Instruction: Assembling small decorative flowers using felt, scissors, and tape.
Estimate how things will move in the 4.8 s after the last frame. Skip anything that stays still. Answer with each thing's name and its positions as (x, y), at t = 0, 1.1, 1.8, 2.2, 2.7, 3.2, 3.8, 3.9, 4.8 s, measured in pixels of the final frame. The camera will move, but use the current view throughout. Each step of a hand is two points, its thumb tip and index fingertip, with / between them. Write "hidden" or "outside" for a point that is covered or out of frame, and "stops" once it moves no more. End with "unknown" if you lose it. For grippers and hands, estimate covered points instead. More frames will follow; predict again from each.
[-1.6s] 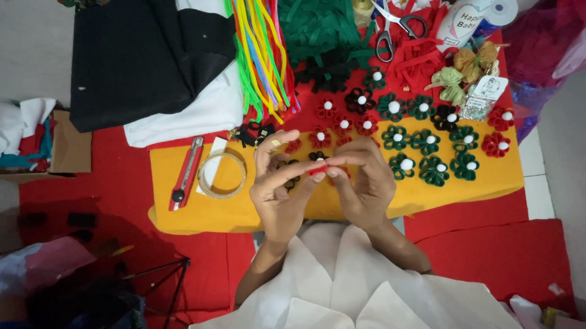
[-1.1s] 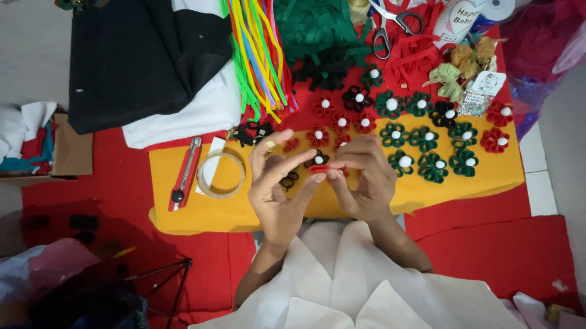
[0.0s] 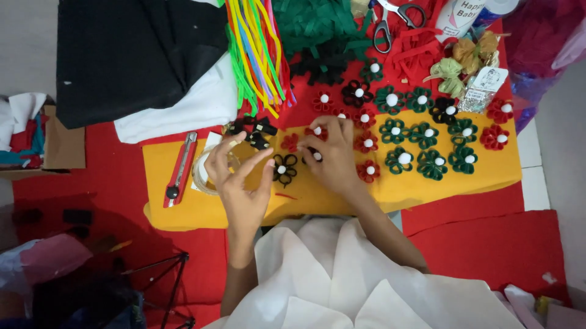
left hand: (270, 158)/(273, 149) (286, 148)/(276, 146) (288, 153)/(277, 147) (287, 147)/(279, 141) (270, 154)/(268, 145) (259, 154)/(259, 135) (259, 148)/(258, 137) (268, 149)/(261, 132) (313, 193)/(282, 121)
right hand: (300, 145)/(303, 145) (306, 137)/(299, 134) (301, 145)/(302, 134) (300, 142)/(301, 133) (301, 140)/(299, 133) (302, 133)/(300, 127) (344, 140)/(340, 136) (336, 144)/(335, 139) (309, 158)/(306, 153)

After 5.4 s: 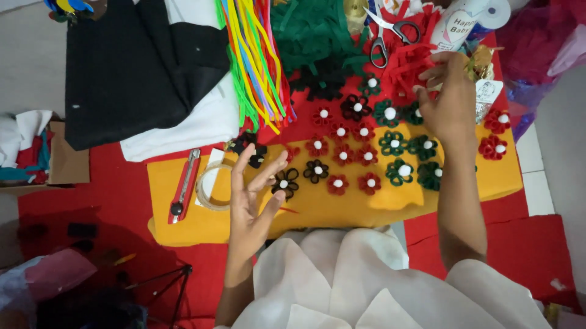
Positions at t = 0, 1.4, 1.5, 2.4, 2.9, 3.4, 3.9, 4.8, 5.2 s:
left hand: (282, 192)/(252, 146) (257, 197)/(228, 163) (256, 195)/(227, 160) (255, 191)/(226, 158) (255, 191)/(227, 159) (264, 189)/(239, 155) (261, 192)/(237, 159) (259, 191)/(235, 159) (267, 191)/(247, 161)
right hand: (418, 87)/(433, 62) (419, 61)/(424, 44) (419, 69)/(419, 51) (409, 82)/(414, 57) (397, 76)/(409, 44) (414, 57)/(430, 36) (430, 55)/(437, 36) (422, 87)/(440, 57) (418, 88)/(446, 60)

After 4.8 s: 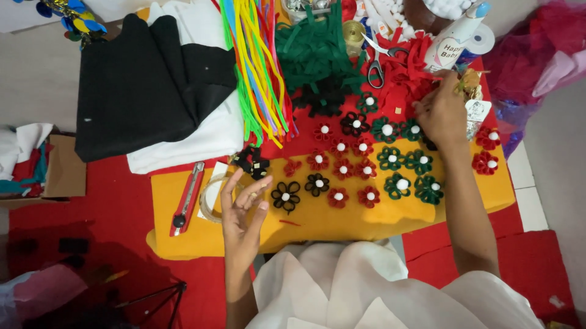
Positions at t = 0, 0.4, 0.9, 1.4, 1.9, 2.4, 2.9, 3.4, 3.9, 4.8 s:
long red felt strip: hidden hidden hidden hidden hidden hidden hidden (369, 142) (343, 173) (337, 178)
left hand: (264, 203)/(241, 172) (272, 202)/(253, 173) (330, 177)/(327, 174) (316, 171)/(315, 173) (277, 192)/(274, 180) (251, 197)/(252, 188) (256, 196)/(257, 185) (300, 187)/(299, 167) (332, 180)/(330, 176) (349, 190)/(339, 183)
right hand: (417, 106)/(433, 79) (414, 107)/(438, 82) (349, 183)/(369, 136) (342, 174)/(375, 147) (433, 80)/(450, 62) (432, 110)/(450, 89) (431, 101)/(450, 78) (389, 148)/(393, 119) (355, 173)/(365, 152) (347, 170)/(360, 167)

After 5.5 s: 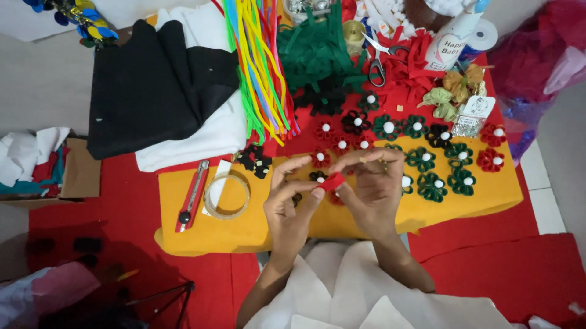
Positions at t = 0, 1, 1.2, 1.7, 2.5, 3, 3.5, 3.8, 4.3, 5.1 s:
black-handled scissors: (382, 54) (382, 54) (379, 49) (402, 34) (431, 64) (414, 54) (357, 178) (348, 175) (400, 70) (388, 84)
long red felt strip: (332, 182) (313, 170) (309, 169) (308, 164) (310, 157) (301, 153) (306, 159) (309, 164) (314, 163) (322, 166)
left hand: (325, 188)/(324, 187) (303, 180)/(304, 182) (297, 180)/(300, 182) (298, 174)/(303, 176) (304, 167)/(310, 169) (294, 164)/(300, 165) (300, 168)/(307, 169) (305, 173)/(310, 175) (307, 176)/(305, 174) (325, 177)/(314, 173)
right hand: (331, 178)/(366, 157) (382, 65)/(394, 35) (375, 67)/(404, 29) (400, 49)/(428, 32) (441, 88)/(429, 62) (416, 64)/(415, 44) (400, 190)/(346, 171) (378, 184)/(350, 161) (400, 83)/(414, 61) (330, 162)/(346, 134)

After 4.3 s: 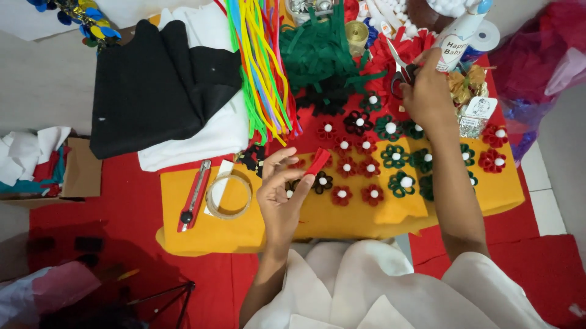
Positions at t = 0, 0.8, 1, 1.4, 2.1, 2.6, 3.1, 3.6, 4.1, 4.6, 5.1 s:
black-handled scissors: (404, 72) (394, 85) stops
long red felt strip: (318, 163) (326, 165) (329, 157) (328, 158) (326, 161) (320, 178) (313, 181) (319, 184) (322, 189) (329, 193) (332, 186)
left hand: (311, 175)/(309, 174) (328, 177)/(318, 173) (316, 171)/(316, 170) (290, 171)/(296, 169) (330, 190)/(312, 152) (330, 184)/(320, 168) (317, 181)/(317, 177) (323, 184)/(322, 181) (325, 189)/(326, 183) (332, 190)/(333, 190) (323, 194)/(324, 175)
right hand: (403, 85)/(417, 63) (334, 162)/(350, 134) (340, 145)/(358, 125) (401, 73)/(420, 51) (334, 167)/(363, 149) (330, 178)/(351, 159) (339, 180)/(337, 180) (330, 179)/(331, 178) (334, 184)/(340, 182) (338, 188)/(340, 185) (342, 184)/(343, 182)

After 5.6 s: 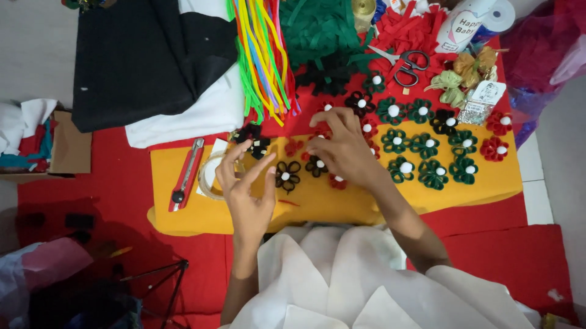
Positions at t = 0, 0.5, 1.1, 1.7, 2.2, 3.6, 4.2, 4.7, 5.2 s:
left hand: (269, 168)/(276, 155) (288, 158)/(280, 156) (289, 156)/(282, 156) (289, 154)/(283, 157) (278, 156)/(281, 147) (279, 156)/(288, 148) (286, 159)/(270, 117) (296, 162)/(271, 122) (277, 174)/(265, 142)
right hand: (309, 146)/(312, 148) (300, 147)/(305, 150) (308, 147)/(312, 149) (306, 150)/(311, 149) (301, 150)/(304, 148) (305, 140)/(313, 145) (307, 144)/(303, 143) (338, 138)/(336, 139) (403, 75)/(401, 56)

